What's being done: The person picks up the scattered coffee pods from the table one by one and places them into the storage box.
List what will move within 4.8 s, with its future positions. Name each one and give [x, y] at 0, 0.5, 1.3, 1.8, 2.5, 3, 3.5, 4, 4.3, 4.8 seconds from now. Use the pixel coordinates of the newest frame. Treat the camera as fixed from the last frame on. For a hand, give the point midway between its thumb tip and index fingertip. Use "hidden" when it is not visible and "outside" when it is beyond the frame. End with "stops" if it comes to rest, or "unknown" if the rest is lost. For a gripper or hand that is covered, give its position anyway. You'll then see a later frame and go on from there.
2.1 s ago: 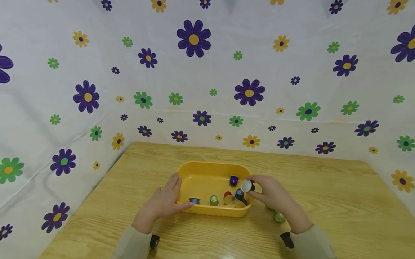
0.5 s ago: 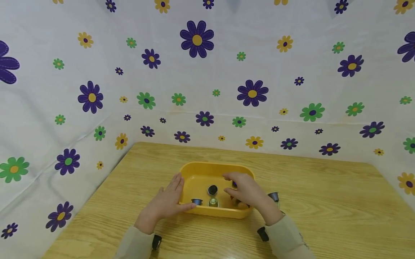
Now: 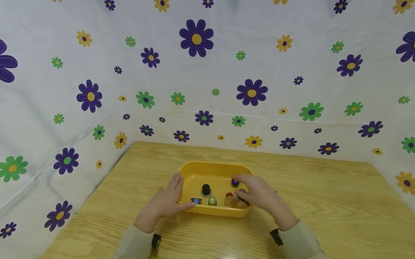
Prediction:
light green coffee pod: [281, 218] [281, 218] [281, 218] [281, 218] [281, 215] [281, 216] [282, 207] [275, 199] [261, 192] [239, 183]
right hand: [225, 182] [243, 186] [260, 194] [268, 205] [268, 213] [269, 215] [269, 204] [263, 197] [249, 189] [229, 181]

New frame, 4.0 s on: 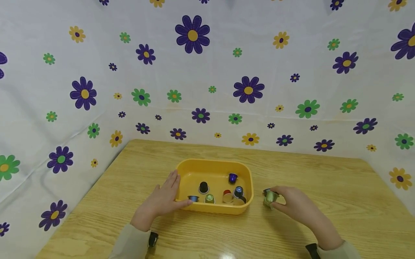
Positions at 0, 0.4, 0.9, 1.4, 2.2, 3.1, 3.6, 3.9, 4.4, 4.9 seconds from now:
light green coffee pod: [272, 196] [257, 190] [235, 180] [229, 176] [223, 176] [221, 190] stops
right hand: [259, 194] [245, 187] [226, 179] [219, 176] [214, 176] [221, 180] [231, 183] [236, 185] [248, 189] [255, 193]

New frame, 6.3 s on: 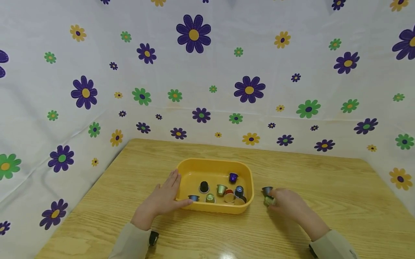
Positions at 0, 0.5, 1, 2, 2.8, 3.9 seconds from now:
light green coffee pod: [269, 201] [269, 202] [269, 201] [260, 189] [231, 176] [223, 178]
right hand: [260, 200] [260, 201] [259, 200] [250, 187] [223, 176] [219, 174]

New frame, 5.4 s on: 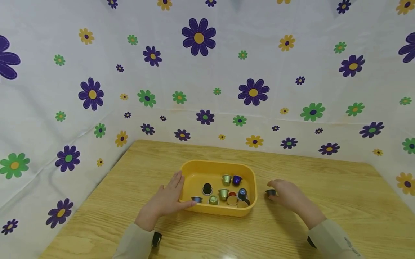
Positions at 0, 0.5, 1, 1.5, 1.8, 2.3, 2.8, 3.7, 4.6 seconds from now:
dark gray coffee pod: [270, 193] [271, 194] [271, 194] [272, 194] [272, 194] [273, 189] [269, 186] [224, 176] [216, 169]
right hand: [259, 189] [260, 192] [261, 192] [261, 193] [261, 194] [261, 187] [257, 183] [215, 176] [207, 169]

